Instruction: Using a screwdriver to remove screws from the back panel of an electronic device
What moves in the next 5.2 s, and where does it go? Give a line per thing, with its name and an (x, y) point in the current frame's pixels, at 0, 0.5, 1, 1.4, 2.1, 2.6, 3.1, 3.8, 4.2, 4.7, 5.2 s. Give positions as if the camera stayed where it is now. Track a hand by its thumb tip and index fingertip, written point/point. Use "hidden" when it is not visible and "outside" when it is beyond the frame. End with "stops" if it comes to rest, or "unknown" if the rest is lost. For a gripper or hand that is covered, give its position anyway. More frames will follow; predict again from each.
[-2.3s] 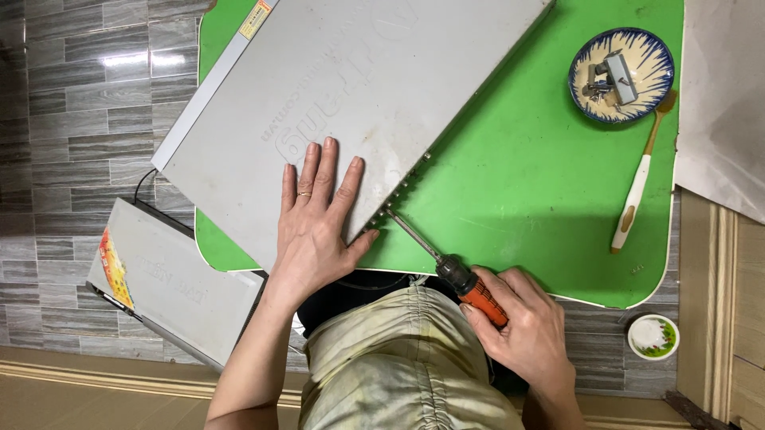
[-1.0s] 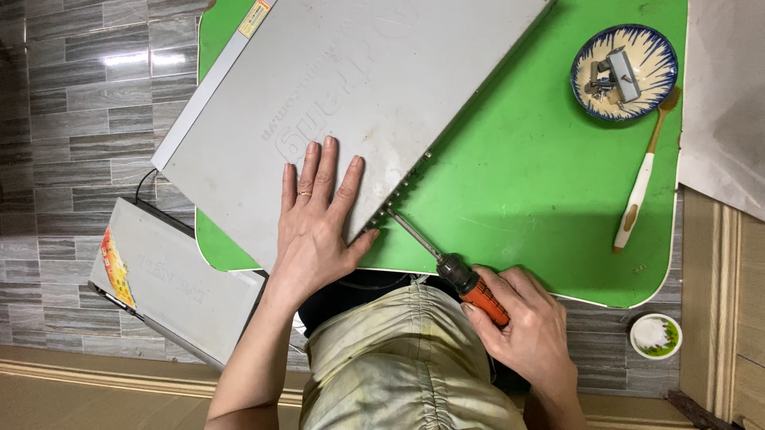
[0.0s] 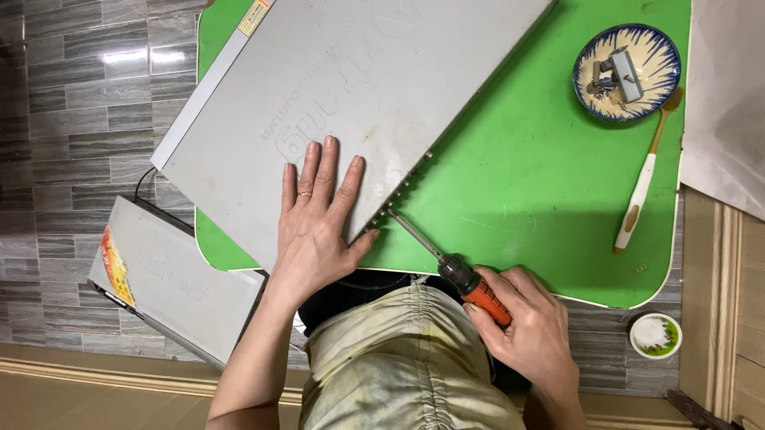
right hand: (474, 304)/(479, 272) (475, 305)/(479, 271) (473, 304)/(478, 272) (474, 300)/(479, 267) (481, 302)/(481, 271) (480, 298)/(480, 269) (485, 299)/(482, 269) (489, 299)/(479, 271) stops

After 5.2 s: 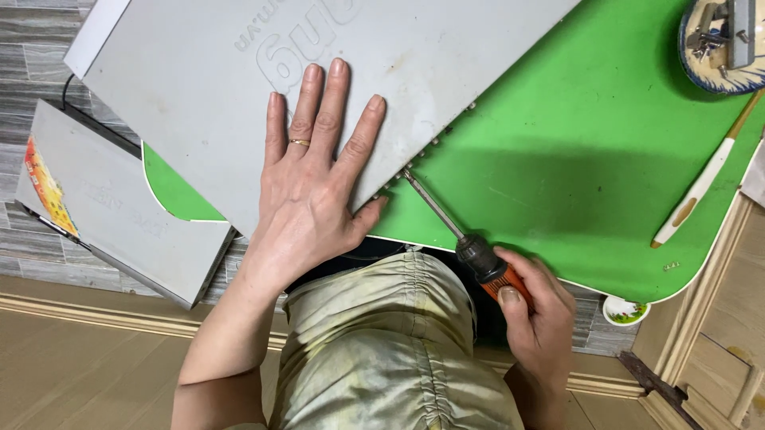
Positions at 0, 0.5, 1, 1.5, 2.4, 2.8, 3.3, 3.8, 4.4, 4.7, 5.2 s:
orange and black screwdriver: (472, 251) (473, 250) (474, 251) (472, 249) (525, 219) (514, 215) (506, 217) (509, 216) (501, 220) (502, 225) (509, 225)
left hand: (381, 205)/(380, 100) (381, 204)/(381, 100) (381, 203)/(382, 99) (382, 200)/(387, 100) (403, 192)/(402, 103) (393, 189)/(401, 102) (391, 187)/(403, 101) (389, 190)/(407, 102) stops
right hand: (511, 288)/(498, 252) (512, 287)/(500, 252) (512, 288)/(502, 253) (487, 291)/(499, 260) (537, 256)/(557, 231) (528, 250)/(546, 226) (533, 253)/(536, 228) (508, 245)/(539, 219) (494, 248)/(529, 219) (520, 270)/(523, 232) (531, 284)/(543, 216)

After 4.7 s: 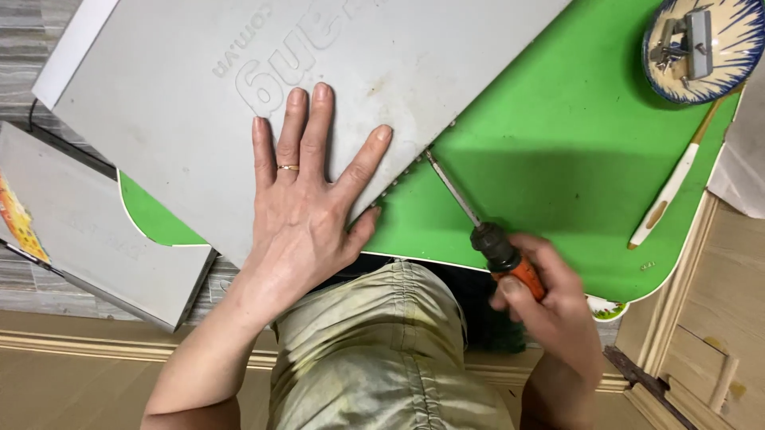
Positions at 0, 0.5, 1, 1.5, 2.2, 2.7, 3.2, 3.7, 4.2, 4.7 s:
orange and black screwdriver: (486, 236) (493, 237) (513, 256) (493, 238) (492, 235) (491, 236) (491, 236) (490, 236) (492, 230) (497, 228)
right hand: (506, 280)/(507, 243) (516, 294)/(525, 228) (555, 294)/(505, 286) (504, 273)/(513, 240) (503, 269)/(510, 238) (502, 271)/(509, 237) (501, 274)/(509, 240) (500, 273)/(510, 238) (494, 258)/(513, 228) (498, 256)/(524, 236)

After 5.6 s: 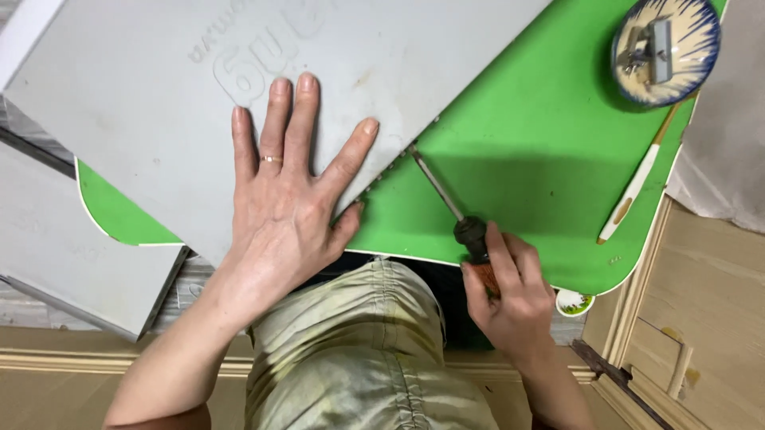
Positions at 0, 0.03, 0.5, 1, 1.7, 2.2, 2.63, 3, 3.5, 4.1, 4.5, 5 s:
left hand: (350, 209)/(373, 118) (351, 210)/(373, 119) (353, 209)/(373, 118) (353, 213)/(372, 125) (354, 212)/(373, 124) (358, 209)/(371, 120) (408, 100)/(425, 30) (439, 104)/(472, 31) (434, 109)/(470, 33) (436, 104)/(472, 29) stops
right hand: (468, 262)/(490, 231) (470, 266)/(493, 228) (463, 270)/(469, 228) (493, 274)/(485, 230) (499, 272)/(478, 241) (488, 291)/(498, 229) (522, 249)/(473, 235) (501, 257)/(481, 228) (524, 260)/(498, 228) (504, 272)/(490, 236) (476, 275)/(501, 227) (484, 266)/(505, 236)

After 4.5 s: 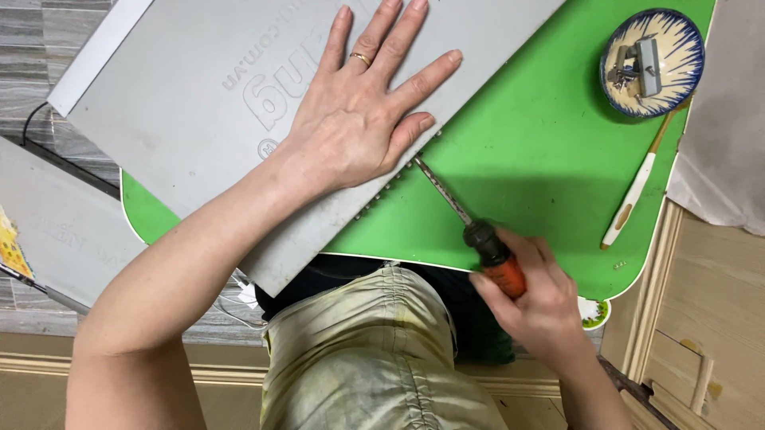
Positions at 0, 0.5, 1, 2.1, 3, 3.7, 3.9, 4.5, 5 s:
right hand: (477, 279)/(500, 233) (484, 270)/(502, 240) (479, 271)/(503, 242) (490, 270)/(500, 242) (489, 269)/(494, 240) (482, 268)/(504, 240) (476, 273)/(500, 227) (467, 278)/(481, 247) (504, 279)/(484, 244)

